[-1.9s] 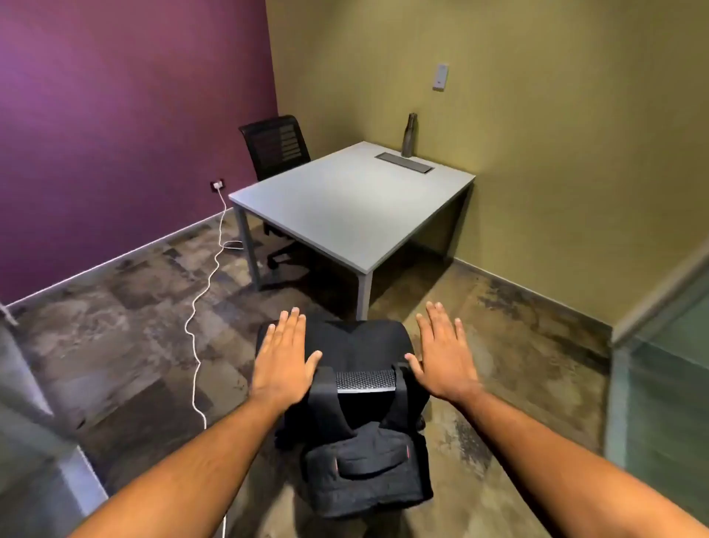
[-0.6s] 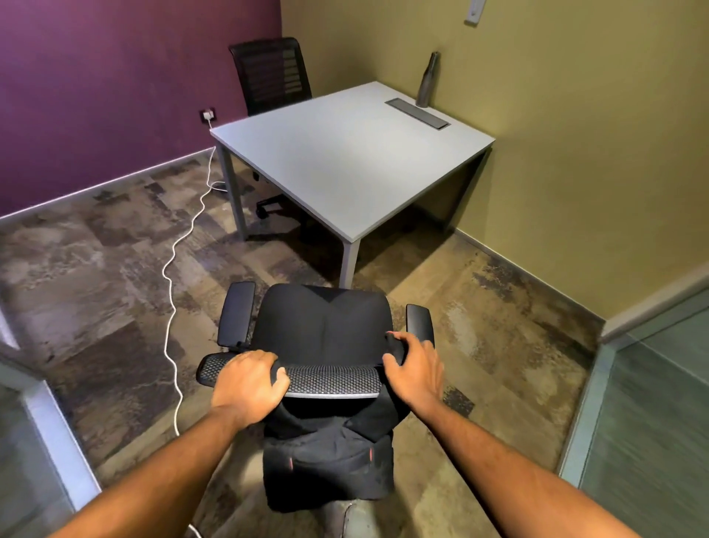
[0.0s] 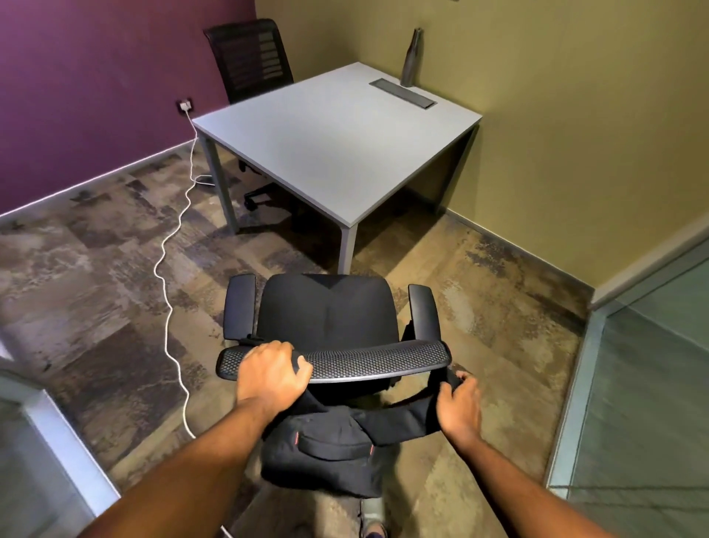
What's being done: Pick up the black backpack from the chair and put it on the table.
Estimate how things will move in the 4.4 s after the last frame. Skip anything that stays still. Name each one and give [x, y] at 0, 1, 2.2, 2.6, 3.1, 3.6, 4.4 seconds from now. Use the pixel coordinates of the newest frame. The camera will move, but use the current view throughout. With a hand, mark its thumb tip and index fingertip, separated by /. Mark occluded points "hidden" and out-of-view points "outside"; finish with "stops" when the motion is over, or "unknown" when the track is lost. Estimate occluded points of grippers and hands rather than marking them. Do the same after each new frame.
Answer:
black Lenovo backpack: [330, 444] [302, 455] [327, 490] [395, 497] [525, 464] [593, 401] [579, 241]
left hand: [300, 360]/[286, 369] [299, 357]/[295, 348] [303, 451]/[302, 401] [382, 447]/[377, 401] [482, 397]/[491, 372] [538, 335]/[541, 320] [548, 206]/[550, 204]
right hand: [446, 388]/[458, 382] [310, 450]/[332, 443] [321, 478]/[343, 453] [391, 458]/[399, 446] [537, 420]/[538, 393] [614, 356]/[610, 327] [601, 222]/[594, 213]

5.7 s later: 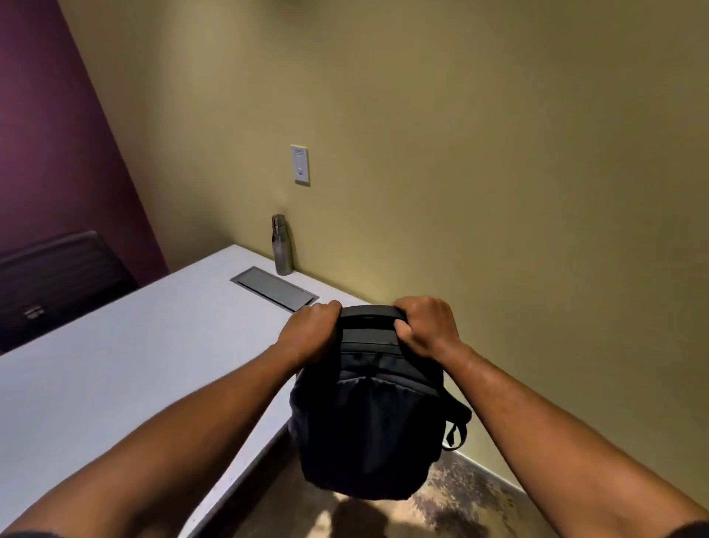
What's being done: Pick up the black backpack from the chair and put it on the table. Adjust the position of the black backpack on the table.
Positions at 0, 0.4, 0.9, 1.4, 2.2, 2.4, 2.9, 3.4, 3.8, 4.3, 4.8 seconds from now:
black Lenovo backpack: [369, 408] [350, 330] [330, 263] [319, 250] [327, 254] [328, 251] [328, 257] [331, 256] stops
left hand: [329, 321]/[330, 320] [320, 239]/[323, 237] [315, 183]/[312, 186] [309, 178]/[310, 180] [321, 204]/[329, 190] [310, 196]/[313, 184] [293, 254]/[299, 280] [299, 249]/[302, 275] [301, 244]/[293, 262] [298, 236]/[284, 233] [305, 260]/[287, 249]
right hand: [399, 321]/[400, 320] [372, 234]/[372, 241] [350, 187]/[354, 195] [339, 185]/[343, 191] [334, 212]/[323, 204] [329, 205]/[321, 197] [328, 200]/[325, 191] [327, 202]/[325, 193] [316, 204]/[320, 194] [305, 237]/[305, 211] [316, 266]/[319, 242]

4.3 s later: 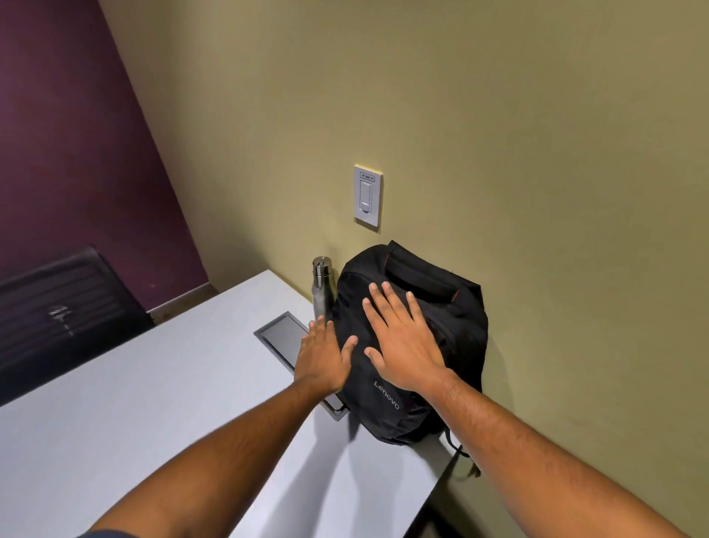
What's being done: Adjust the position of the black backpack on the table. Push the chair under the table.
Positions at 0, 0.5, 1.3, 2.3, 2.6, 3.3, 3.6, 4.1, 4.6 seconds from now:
left hand: [353, 334]/[329, 317] [363, 416]/[332, 378] outside unknown
right hand: [366, 346]/[369, 296] [383, 426]/[390, 367] outside unknown

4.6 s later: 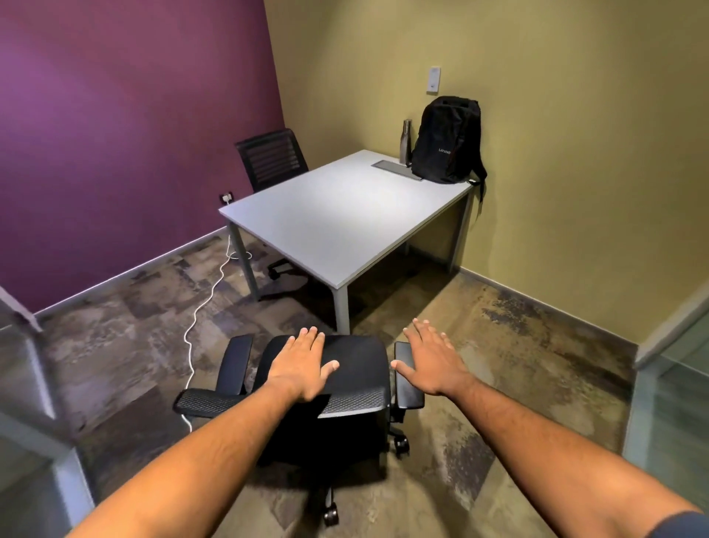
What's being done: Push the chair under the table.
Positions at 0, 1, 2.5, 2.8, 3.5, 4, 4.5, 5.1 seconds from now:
black mesh-back office chair: [316, 394] [288, 402] [377, 537] [384, 522] [426, 470] [495, 423] [506, 357] [500, 289]
left hand: [334, 357]/[318, 329] [264, 408]/[248, 416] outside/[344, 523] outside/[358, 511] [403, 501]/[398, 455] [471, 449]/[445, 416] [501, 377]/[472, 365] [502, 303]/[470, 304]
right hand: [391, 359]/[407, 325] [293, 438]/[339, 415] outside outside [460, 523]/[485, 489] [530, 458]/[536, 433] [544, 376]/[545, 363] [533, 297]/[534, 295]

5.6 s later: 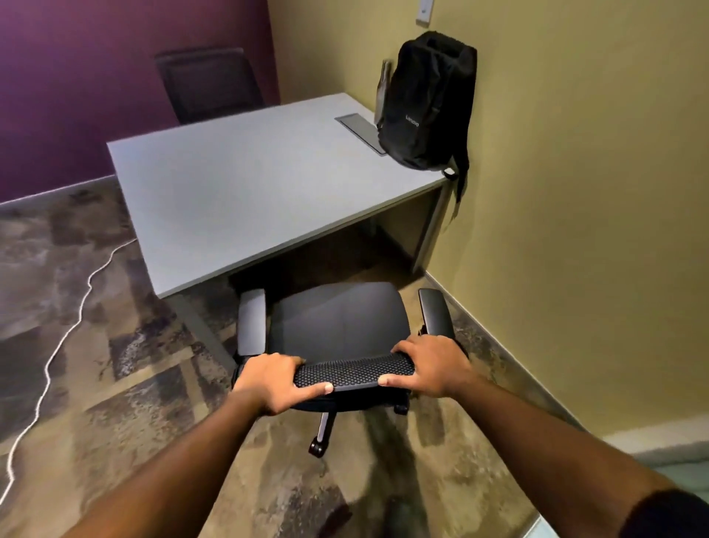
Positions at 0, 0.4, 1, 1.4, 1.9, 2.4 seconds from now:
black mesh-back office chair: [343, 353] [371, 308] [375, 251] [384, 231] [372, 216] [352, 207]
left hand: [331, 385]/[305, 367] [369, 333]/[336, 325] [381, 266]/[345, 271] [385, 238]/[349, 246] [370, 219]/[338, 226] [346, 208]/[318, 219]
right hand: [378, 375]/[392, 352] [408, 319]/[410, 300] [408, 251]/[404, 239] [408, 224]/[400, 218] [390, 206]/[383, 202] [369, 198]/[366, 194]

